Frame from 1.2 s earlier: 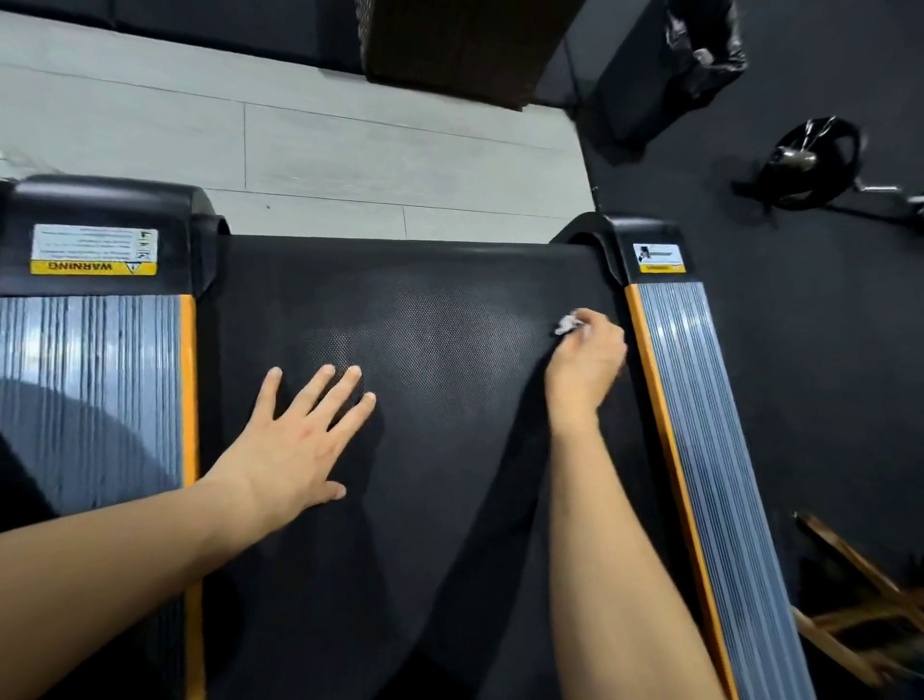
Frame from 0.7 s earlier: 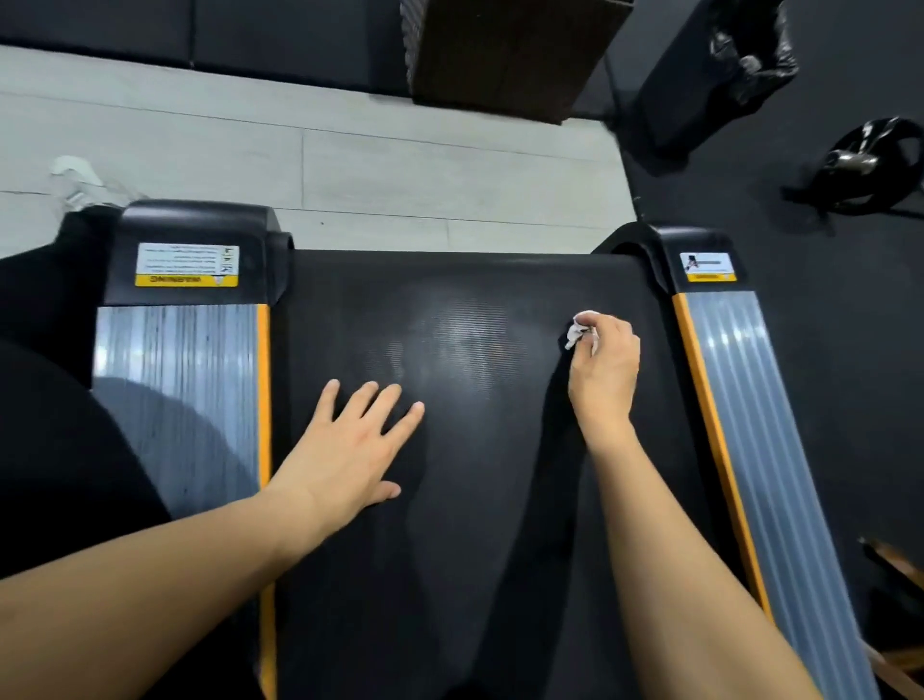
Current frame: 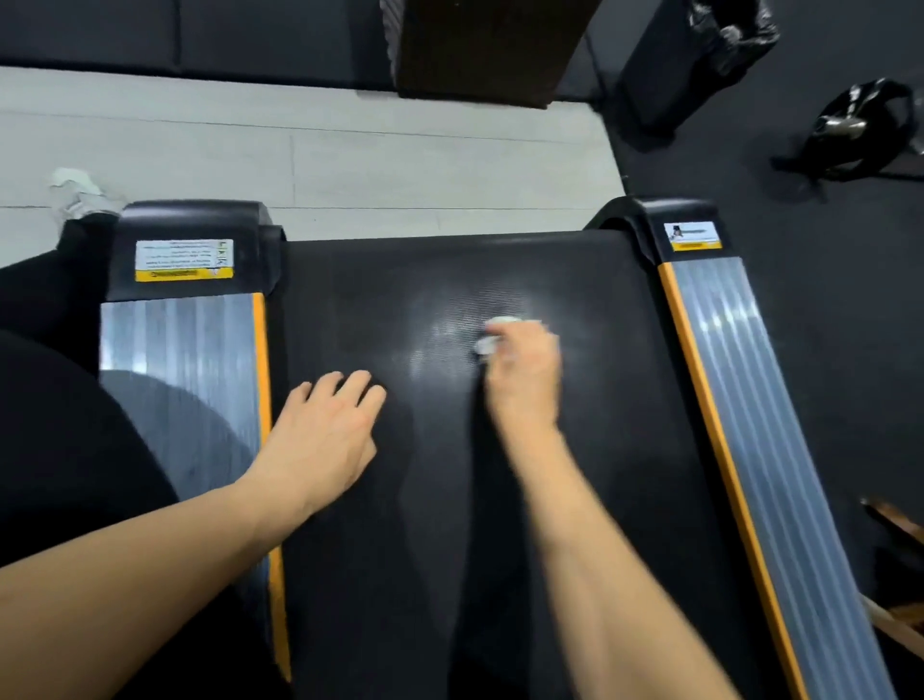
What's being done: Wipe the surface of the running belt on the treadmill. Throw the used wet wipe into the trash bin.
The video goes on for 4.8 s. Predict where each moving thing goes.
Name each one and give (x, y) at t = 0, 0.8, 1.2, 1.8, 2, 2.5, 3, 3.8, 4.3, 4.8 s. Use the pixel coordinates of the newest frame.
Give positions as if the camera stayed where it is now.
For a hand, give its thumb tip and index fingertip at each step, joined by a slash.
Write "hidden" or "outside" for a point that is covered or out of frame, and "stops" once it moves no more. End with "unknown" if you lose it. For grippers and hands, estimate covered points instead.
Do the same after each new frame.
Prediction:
crumpled white wet wipe: (492, 338) (470, 247) (515, 233) (422, 228) (409, 228) (357, 251) (316, 263) (296, 257) (364, 388) (272, 340)
left hand: (343, 452)/(357, 412) (390, 336)/(391, 280) (389, 337)/(391, 281) (389, 336)/(389, 286) (371, 334)/(386, 271) (309, 358)/(337, 302) (319, 365)/(337, 304) (315, 378)/(334, 312) (252, 353)/(269, 317) outside
right hand: (497, 349)/(488, 339) (480, 249)/(469, 240) (524, 231)/(507, 227) (429, 229)/(416, 235) (413, 230)/(405, 231) (375, 256)/(358, 245) (331, 270)/(309, 263) (325, 268)/(300, 275) (378, 413)/(351, 412) (284, 353)/(264, 326)

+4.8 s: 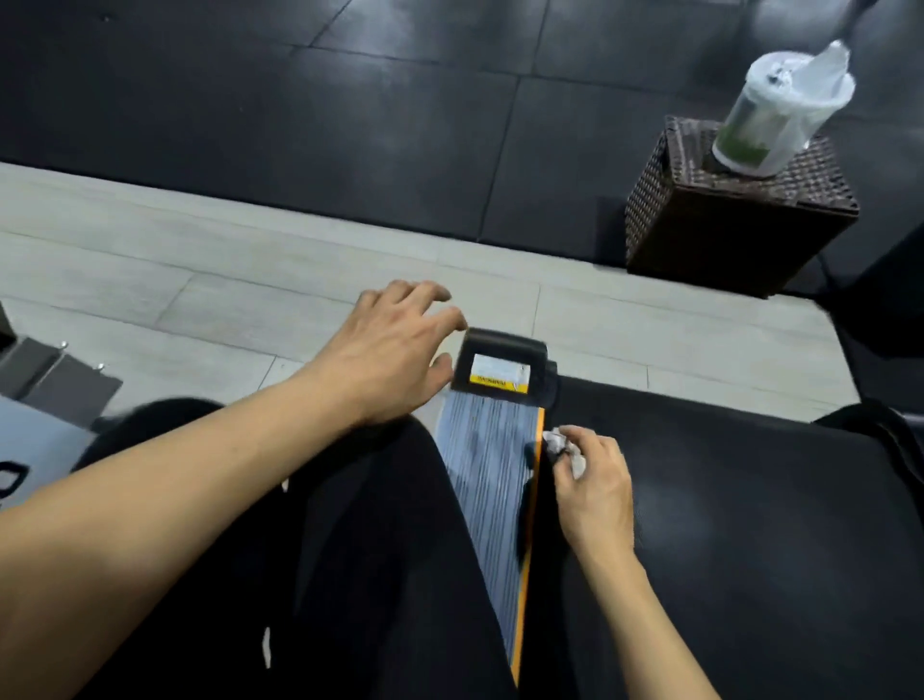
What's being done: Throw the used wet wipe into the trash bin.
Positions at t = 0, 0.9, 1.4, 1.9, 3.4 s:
crumpled white wet wipe: (562, 447) outside outside outside outside
left hand: (453, 347)/(464, 313) outside outside outside outside
right hand: (568, 459)/(559, 435) outside outside outside outside

